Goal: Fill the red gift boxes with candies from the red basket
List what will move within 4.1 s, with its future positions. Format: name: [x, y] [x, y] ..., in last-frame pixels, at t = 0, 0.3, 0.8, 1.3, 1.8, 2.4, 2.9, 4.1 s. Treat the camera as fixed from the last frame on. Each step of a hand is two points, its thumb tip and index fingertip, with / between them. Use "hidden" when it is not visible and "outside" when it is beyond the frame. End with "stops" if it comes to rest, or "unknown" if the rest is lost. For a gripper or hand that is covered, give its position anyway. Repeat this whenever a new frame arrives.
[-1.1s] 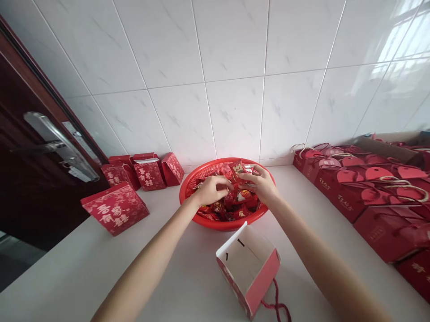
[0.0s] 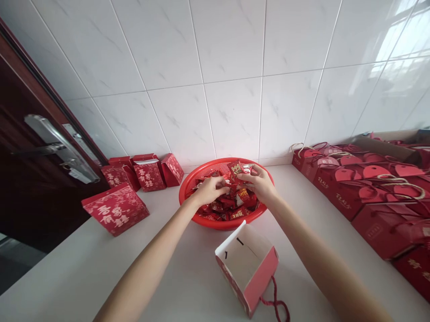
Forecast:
red gift box with cord handles: [247, 269] [247, 269] [247, 269] [247, 273] [243, 269] [233, 262] [235, 265] [240, 239]
handful of red wrapped candies: [242, 172] [242, 171] [252, 197] [242, 218] [225, 252] stops
small red wrapped candies: [227, 183] [217, 177] [239, 275] [239, 275] hidden hidden hidden hidden
left hand: [232, 188]/[226, 190] [222, 173]/[217, 177] [239, 237]/[238, 238] [220, 237]/[219, 240] [218, 228]/[219, 233] [226, 234]/[217, 232] [231, 247]/[229, 226] unknown
right hand: [237, 175]/[242, 170] [238, 174]/[241, 168] [262, 219]/[249, 192] [241, 241]/[226, 228] [241, 239]/[219, 235] [246, 244]/[247, 236] [245, 241]/[243, 228] [257, 232]/[255, 230]

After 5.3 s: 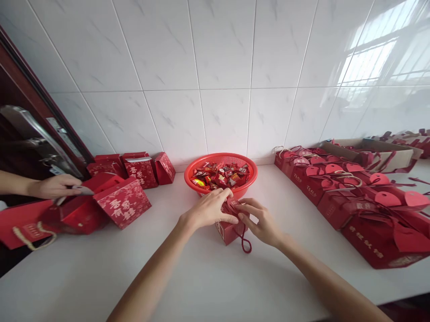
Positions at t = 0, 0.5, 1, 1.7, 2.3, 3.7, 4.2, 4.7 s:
red gift box with cord handles: [231, 224] [234, 226] [237, 229] [237, 230] [242, 232] outside hidden hidden
left hand: [238, 222]/[231, 205] [241, 211]/[235, 215] [239, 212]/[232, 210] [239, 200]/[231, 207] [245, 208]/[245, 189] outside outside outside
right hand: [240, 214]/[232, 208] [244, 207]/[244, 209] [249, 220]/[259, 224] [242, 226]/[243, 221] [237, 210]/[237, 209] outside unknown

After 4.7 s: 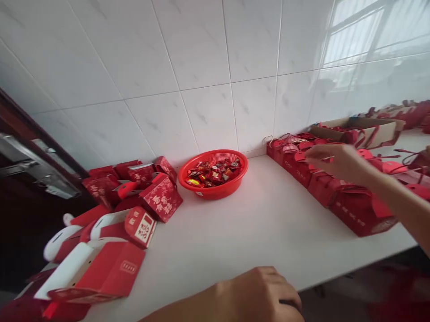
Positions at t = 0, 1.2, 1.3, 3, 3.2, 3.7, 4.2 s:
red gift box with arched ends and white label: [129, 227] [155, 233] [180, 222] hidden [219, 211] stops
left hand: outside [153, 218]/[150, 226] [173, 212]/[174, 221] [250, 190]/[242, 202] [212, 160]/[210, 170] [206, 181]/[211, 179] [206, 172]/[204, 173]
right hand: [307, 161]/[304, 160] [207, 276]/[208, 277] [208, 276]/[207, 277] [208, 275]/[208, 276] [206, 277]/[206, 274] [200, 264]/[201, 265] [219, 164]/[220, 166]

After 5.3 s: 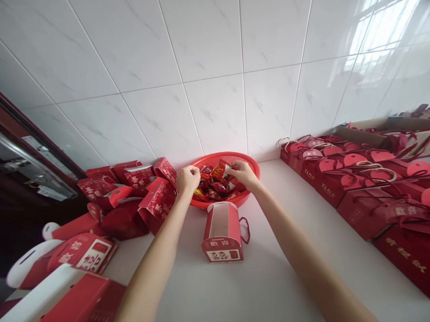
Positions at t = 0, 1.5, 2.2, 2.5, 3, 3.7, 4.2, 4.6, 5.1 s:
red candy packet with white round label: hidden [204, 164] [204, 169] [202, 169] [200, 168] [203, 165] [202, 168] [202, 172] [201, 173]
left hand: [198, 172]/[201, 173] [207, 170]/[205, 163] [205, 171]/[203, 167] [203, 169]/[202, 169] [203, 167]/[202, 167] [196, 173]/[204, 166] [203, 170]/[202, 163] [203, 170]/[201, 163] [200, 173]/[203, 166]
right hand: [224, 170]/[230, 170] [228, 164]/[233, 170] stops

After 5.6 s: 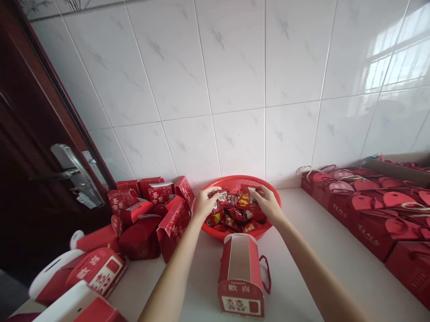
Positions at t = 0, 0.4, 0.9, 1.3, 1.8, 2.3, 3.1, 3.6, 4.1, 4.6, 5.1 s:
red candy packet with white round label: [219, 197] [219, 194] [222, 196] [224, 190] [242, 190] [248, 189] stops
dark red wrapped candies: hidden hidden hidden hidden hidden [239, 217] [234, 198] [240, 216] [233, 197] [230, 198] [241, 219]
left hand: [219, 193]/[221, 189] [216, 189]/[218, 187] [221, 190]/[221, 189] [222, 190]/[221, 184] [240, 189]/[240, 182] [238, 228]/[246, 216] [230, 190]/[233, 196] [239, 228]/[243, 227] [238, 202]/[237, 197] [228, 202]/[235, 191] [239, 232]/[242, 224]
right hand: [248, 189]/[251, 193] [249, 188]/[252, 193] [250, 188]/[253, 193] [252, 193]/[254, 190] [247, 191]/[253, 188] [251, 190]/[256, 185] stops

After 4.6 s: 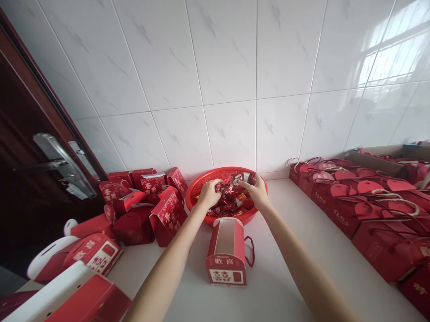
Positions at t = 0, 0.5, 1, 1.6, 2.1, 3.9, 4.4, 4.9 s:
bunch of red and white candy packets: [243, 180] [244, 180] [243, 180] [243, 180] [245, 178] [231, 185] [224, 202] [215, 218]
red candy packet with white round label: [237, 180] [238, 180] [237, 180] [237, 181] [239, 179] [228, 191] [222, 209] [214, 224]
dark red wrapped candies: [221, 188] [230, 207] [228, 205] [232, 207] [231, 206] [209, 207] [213, 224] hidden
left hand: [219, 192]/[226, 182] [228, 218]/[232, 212] [227, 213]/[232, 213] [236, 216]/[237, 215] [235, 215]/[234, 215] [222, 219]/[230, 198] [223, 235]/[221, 227] [209, 237]/[210, 231]
right hand: [239, 181]/[245, 177] [239, 181]/[245, 177] [239, 181]/[245, 177] [239, 182]/[245, 178] [240, 179]/[246, 176] [234, 191]/[230, 175] [229, 210]/[222, 191] [222, 224]/[212, 210]

